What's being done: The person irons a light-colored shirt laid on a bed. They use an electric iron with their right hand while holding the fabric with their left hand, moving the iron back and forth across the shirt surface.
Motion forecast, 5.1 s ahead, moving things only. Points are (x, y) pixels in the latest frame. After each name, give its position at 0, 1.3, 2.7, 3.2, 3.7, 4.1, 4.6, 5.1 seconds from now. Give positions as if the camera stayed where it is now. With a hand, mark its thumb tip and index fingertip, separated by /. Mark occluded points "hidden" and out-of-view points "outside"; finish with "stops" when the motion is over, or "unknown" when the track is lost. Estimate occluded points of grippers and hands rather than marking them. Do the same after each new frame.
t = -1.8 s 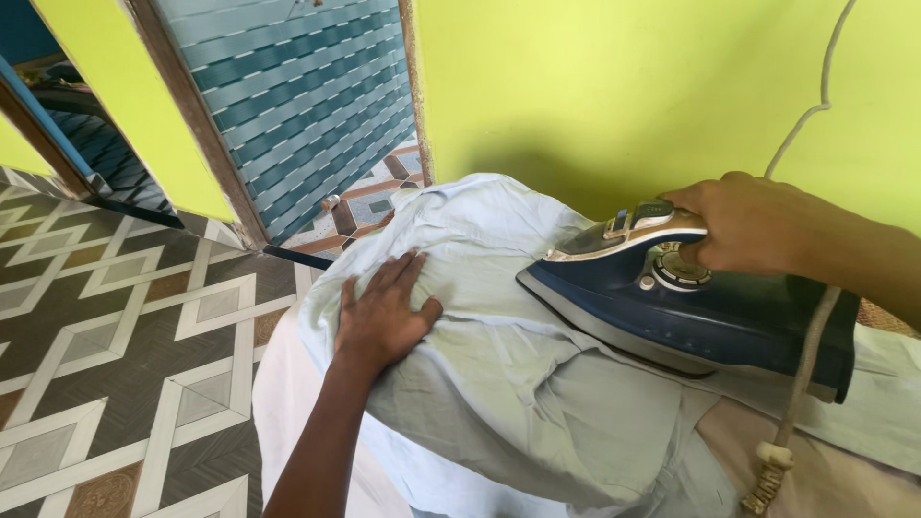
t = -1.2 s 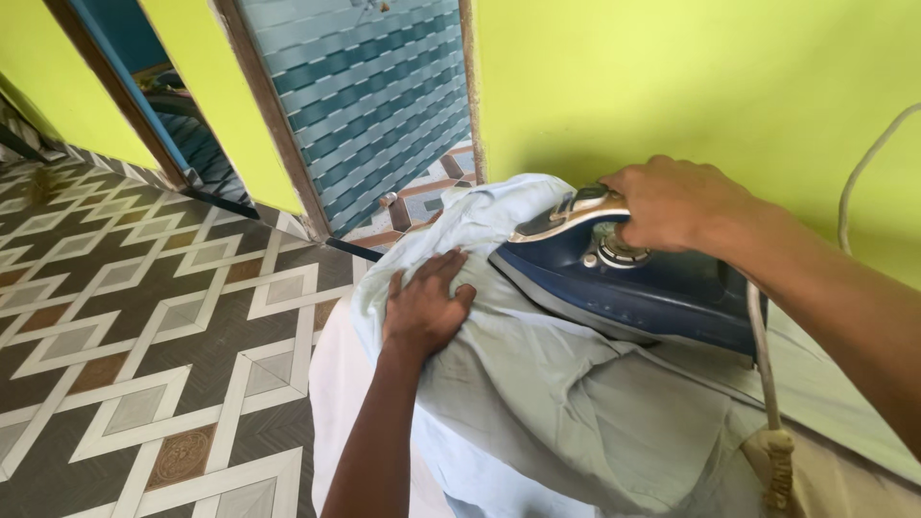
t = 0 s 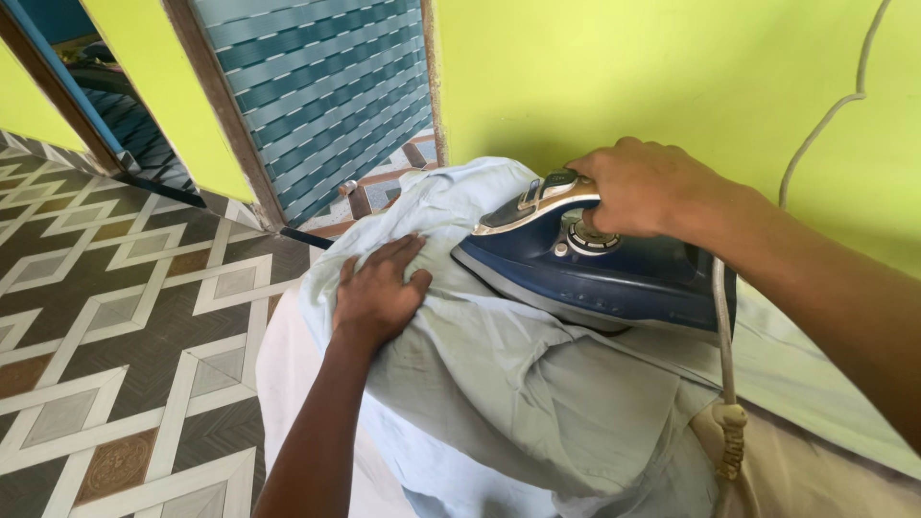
dark blue electric iron: (599, 268) (610, 272) (717, 298) (589, 269) (576, 277) (639, 299) (556, 254) (640, 300)
right hand: (598, 224)/(581, 187) (611, 228)/(591, 185) (731, 245)/(706, 218) (590, 224)/(587, 199) (579, 233)/(580, 211) (636, 252)/(642, 228) (551, 203)/(556, 187) (634, 253)/(648, 233)

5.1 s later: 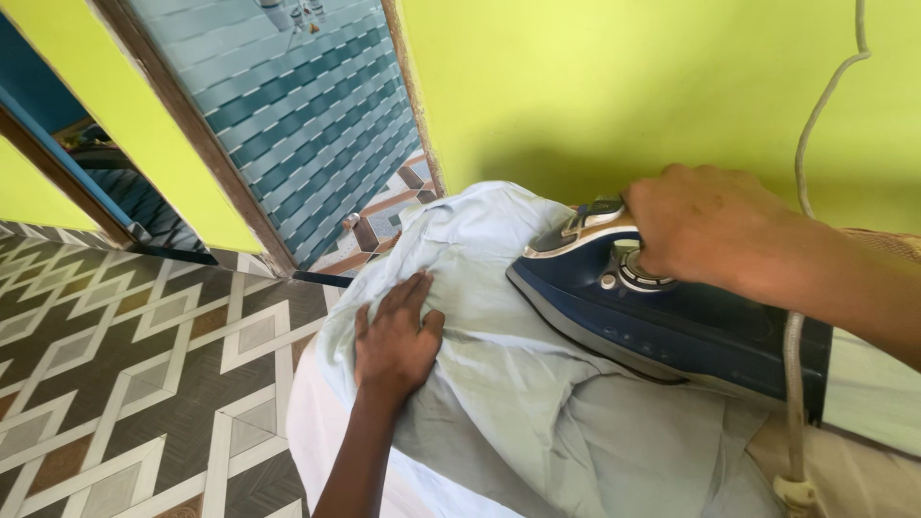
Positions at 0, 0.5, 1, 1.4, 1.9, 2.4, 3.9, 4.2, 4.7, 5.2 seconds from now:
dark blue electric iron: (662, 309) (557, 265) (674, 328) (622, 288) (604, 266) (695, 319) (617, 264) (615, 263) (682, 323) (630, 262)
left hand: (433, 314)/(426, 273) (431, 315)/(425, 276) (452, 281)/(441, 277) (481, 290)/(472, 259) (484, 290)/(472, 257) (490, 289)/(478, 257) (486, 287)/(474, 256) (486, 288)/(472, 256) (486, 288)/(473, 256) (446, 303)/(441, 269)
right hand: (647, 260)/(658, 236) (545, 212)/(549, 193) (645, 275)/(657, 244) (600, 241)/(618, 214) (587, 215)/(593, 191) (674, 250)/(693, 233) (546, 192)/(599, 201) (546, 195)/(597, 211) (603, 251)/(639, 231) (553, 202)/(604, 209)

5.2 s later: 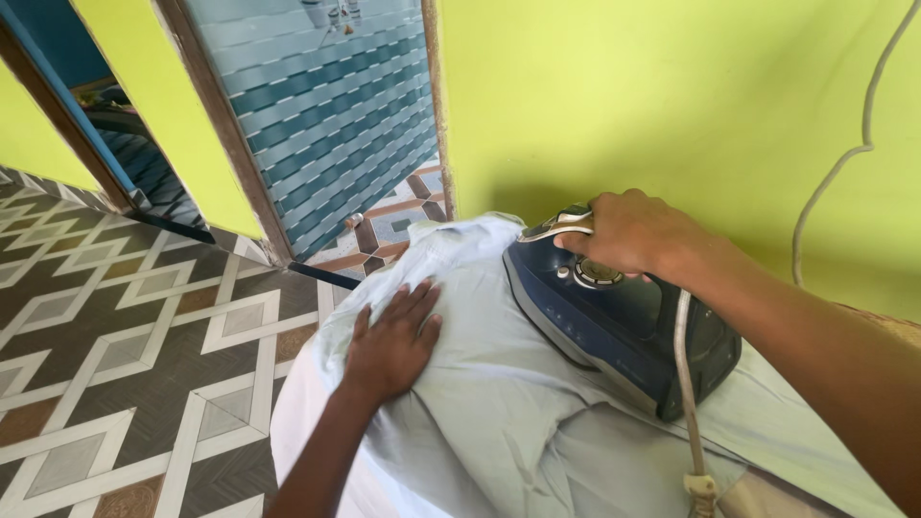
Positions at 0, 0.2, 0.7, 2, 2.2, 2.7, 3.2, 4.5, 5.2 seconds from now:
dark blue electric iron: (619, 309) (605, 296) (672, 364) (883, 454) (754, 385) (668, 358) (833, 440) outside (729, 400)
pale blue button-up shirt: (497, 381) (497, 381) (497, 381) (497, 381) (497, 381) (497, 381) (497, 381) (564, 361) (481, 388)
left hand: (438, 321)/(435, 287) (429, 321)/(430, 288) (435, 320)/(436, 288) (439, 324)/(442, 291) (434, 326)/(435, 291) (426, 325)/(429, 292) (472, 328)/(476, 290) (577, 220)/(563, 220) (407, 304)/(412, 270)
right hand: (556, 242)/(601, 256) (549, 237)/(582, 243) (607, 298)/(632, 282) (811, 381)/(802, 324) (697, 328)/(704, 300) (621, 306)/(613, 258) (781, 385)/(769, 339) outside (702, 338)/(740, 324)

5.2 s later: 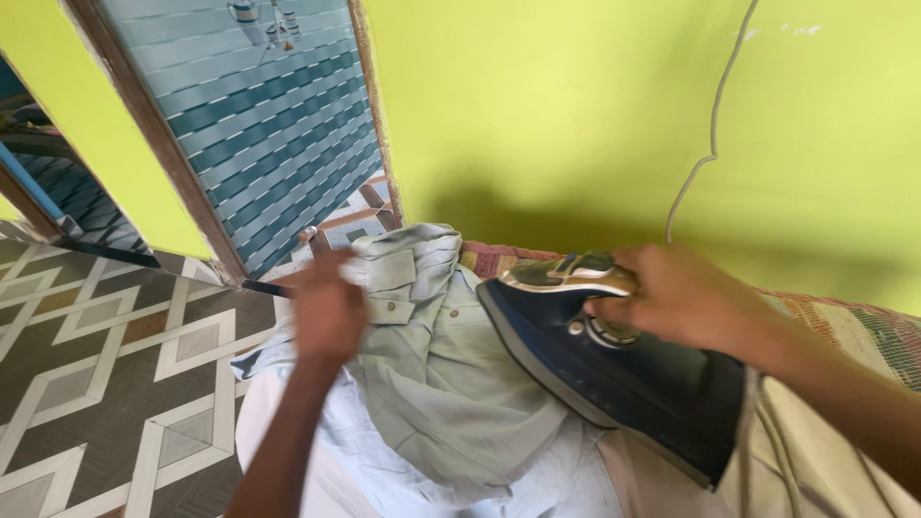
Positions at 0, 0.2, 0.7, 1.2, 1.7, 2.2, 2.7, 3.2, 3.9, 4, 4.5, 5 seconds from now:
dark blue electric iron: (616, 360) (601, 361) (720, 365) (641, 352) (579, 371) (541, 355) (570, 378) (501, 352) (555, 374) (525, 362) (529, 380) (589, 404)
pale blue button-up shirt: (424, 374) (424, 375) (453, 371) (441, 357) (404, 390) stops
left hand: (351, 302)/(354, 270) (463, 324)/(465, 294) (452, 284)/(446, 283) (467, 322)/(466, 293) (395, 336)/(403, 301) (383, 330)/(398, 298) (383, 318)/(397, 293) (388, 334)/(396, 291) (386, 331)/(398, 304) (385, 332)/(397, 304) (386, 332)/(396, 303) (391, 335)/(393, 287)
right hand: (591, 310)/(625, 296) (579, 315)/(588, 287) (702, 305)/(725, 290) (628, 306)/(645, 288) (552, 327)/(560, 299) (528, 319)/(528, 284) (556, 336)/(562, 309) (473, 314)/(466, 257) (504, 318)/(517, 286) (474, 306)/(488, 278) (477, 322)/(482, 288) (536, 349)/(542, 309)

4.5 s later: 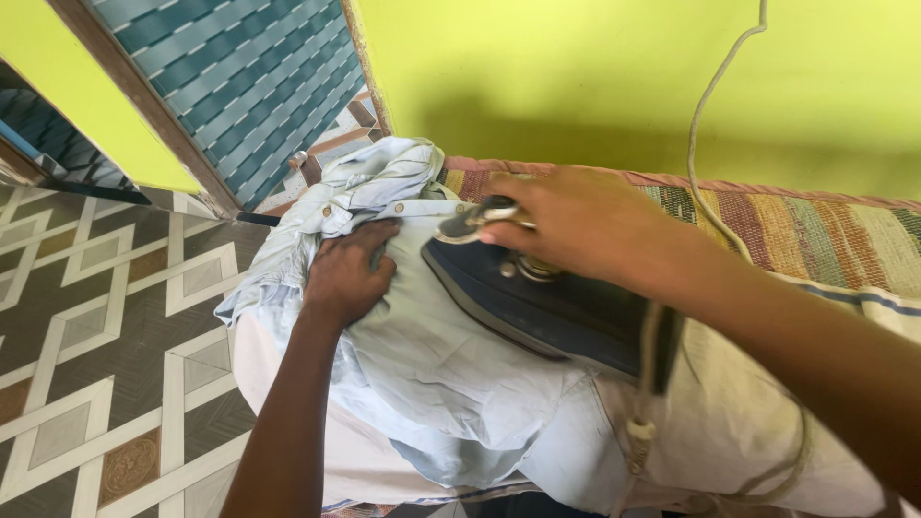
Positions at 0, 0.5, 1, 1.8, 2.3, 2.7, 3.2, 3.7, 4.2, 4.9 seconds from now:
dark blue electric iron: (550, 296) (618, 316) (515, 291) (612, 308) (541, 310) (631, 333) (500, 303) (629, 332) (505, 294) (685, 325)
left hand: (388, 259)/(396, 226) (394, 261)/(390, 209) (386, 263)/(397, 226) (388, 292)/(404, 251) (360, 290)/(384, 250) (351, 282)/(382, 247) (365, 272)/(373, 247) (362, 270)/(376, 243) (354, 279)/(379, 254) (356, 279)/(383, 253)
right hand: (487, 236)/(490, 198) (557, 261)/(561, 217) (447, 244)/(452, 197) (538, 270)/(527, 221) (471, 270)/(469, 225) (549, 282)/(554, 232) (429, 262)/(435, 211) (564, 272)/(571, 225) (434, 243)/(447, 194) (613, 263)/(617, 215)

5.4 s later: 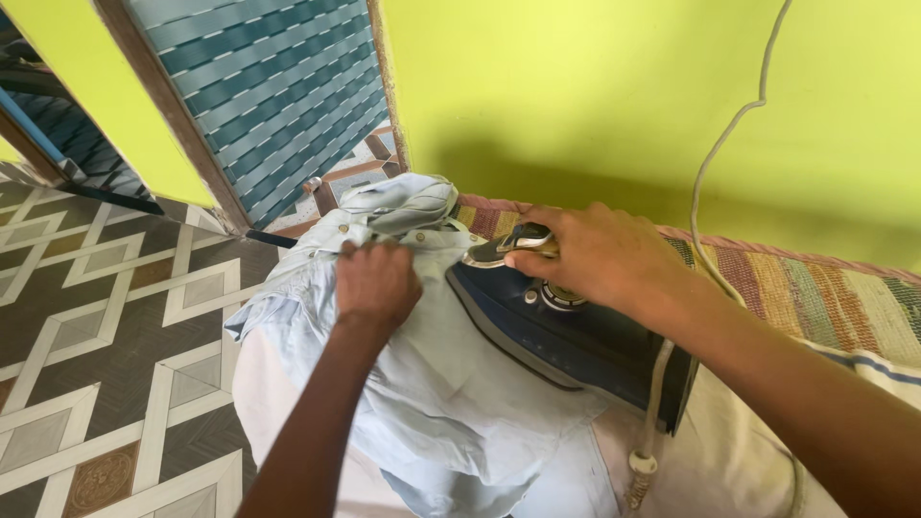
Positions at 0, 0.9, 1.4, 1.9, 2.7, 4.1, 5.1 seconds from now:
dark blue electric iron: (573, 325) (615, 323) (619, 327) (675, 362) (711, 367) (675, 331) (725, 358)
left hand: (403, 265)/(400, 269) (445, 283)/(430, 245) stops
right hand: (511, 259)/(531, 218) (557, 252)/(583, 219) (558, 249)/(581, 211) (614, 278)/(636, 235) (663, 290)/(688, 266) (616, 251)/(643, 227) (655, 288)/(667, 253)

